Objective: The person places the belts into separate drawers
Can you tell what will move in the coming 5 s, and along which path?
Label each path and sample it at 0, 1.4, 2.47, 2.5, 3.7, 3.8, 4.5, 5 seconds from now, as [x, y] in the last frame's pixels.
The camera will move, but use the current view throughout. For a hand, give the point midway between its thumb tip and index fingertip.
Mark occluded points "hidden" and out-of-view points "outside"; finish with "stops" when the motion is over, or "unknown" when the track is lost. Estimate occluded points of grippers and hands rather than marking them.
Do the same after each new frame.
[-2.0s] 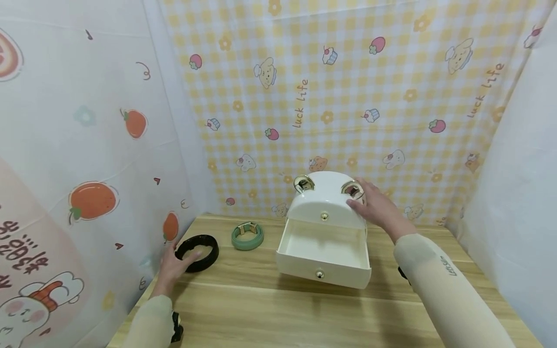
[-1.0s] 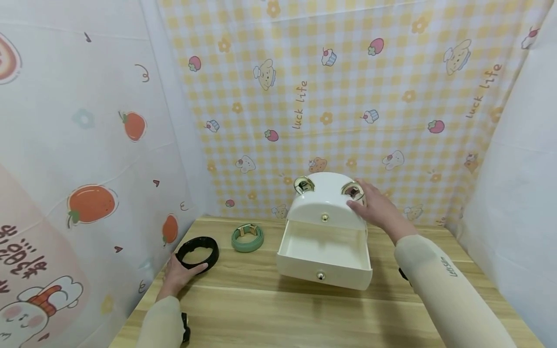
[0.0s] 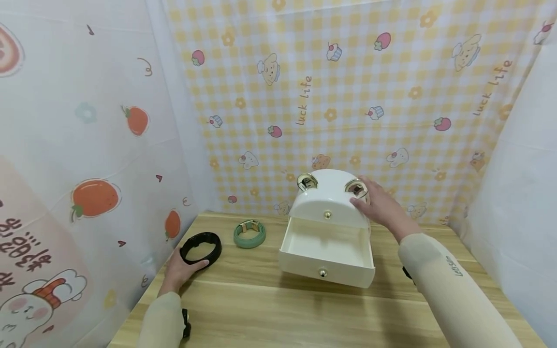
black coiled belt: [201, 250] [202, 248] [216, 228] [217, 227] [275, 221] [281, 222] [314, 232] [326, 240]
left hand: [189, 256] [188, 255] [202, 231] [204, 230] [261, 222] [267, 223] [300, 229] [313, 237]

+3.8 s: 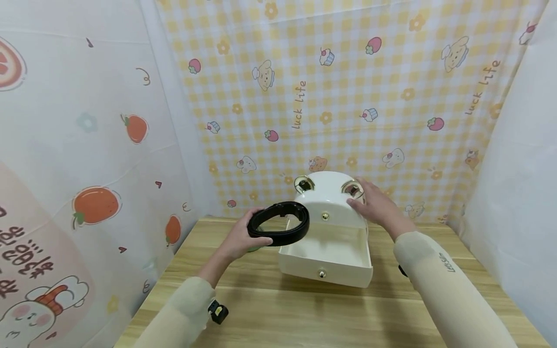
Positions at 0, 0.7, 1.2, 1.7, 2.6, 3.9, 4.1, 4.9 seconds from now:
black coiled belt: [278, 223] [312, 233] [322, 241] [327, 242] [332, 246] stops
left hand: [265, 225] [298, 231] [310, 238] [315, 237] [323, 243] [312, 229] [309, 227] [310, 252]

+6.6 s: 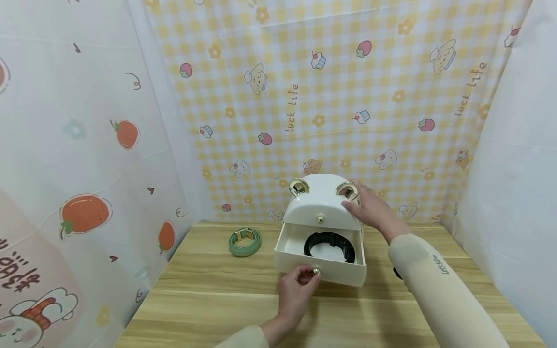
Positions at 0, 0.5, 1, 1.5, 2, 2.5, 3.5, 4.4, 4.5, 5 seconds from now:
white rectangular drawer with gold knob: [320, 265] [321, 251] [322, 241] stops
left hand: [316, 276] [319, 260] [320, 249] [320, 241] [320, 241] [318, 241] [315, 252] [318, 258] stops

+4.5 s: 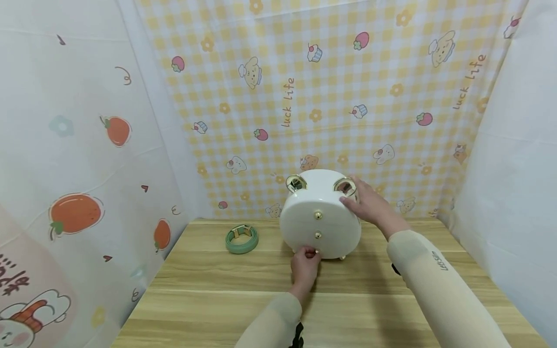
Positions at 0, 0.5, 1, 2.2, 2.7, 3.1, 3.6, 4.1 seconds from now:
white curved drawer with gold knob: [319, 250] [320, 251] [320, 251] [318, 265] [317, 271] [317, 276] [315, 282] [316, 282]
left hand: [316, 255] [317, 255] [316, 256] [315, 277] [313, 285] [314, 294] [312, 302] [307, 300]

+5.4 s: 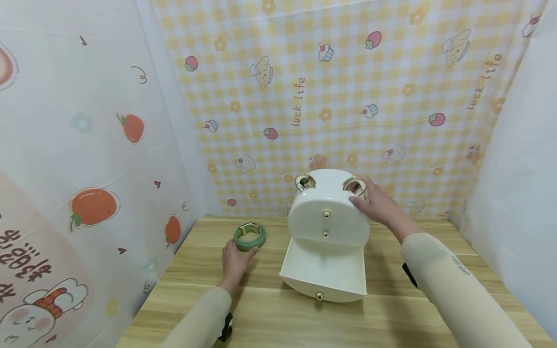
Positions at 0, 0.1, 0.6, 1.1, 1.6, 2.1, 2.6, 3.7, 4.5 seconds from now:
green coiled belt: [250, 236] [250, 236] [251, 235] [250, 234] [251, 235] [250, 236] [250, 232] [277, 242] [304, 253]
left hand: [241, 245] [241, 243] [238, 240] [240, 240] [241, 240] [241, 240] [242, 237] [267, 245] [296, 255]

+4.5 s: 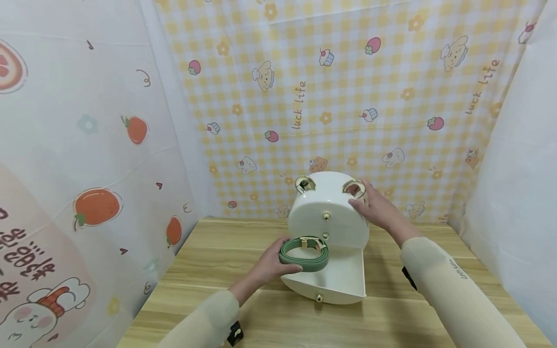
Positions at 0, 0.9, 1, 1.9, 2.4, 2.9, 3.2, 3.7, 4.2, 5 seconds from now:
green coiled belt: [304, 254] [323, 261] [326, 262] [327, 269] [321, 271] stops
left hand: [296, 256] [318, 262] [320, 263] [321, 271] [316, 261] [310, 258] [310, 267] [313, 300] [312, 309] [316, 304]

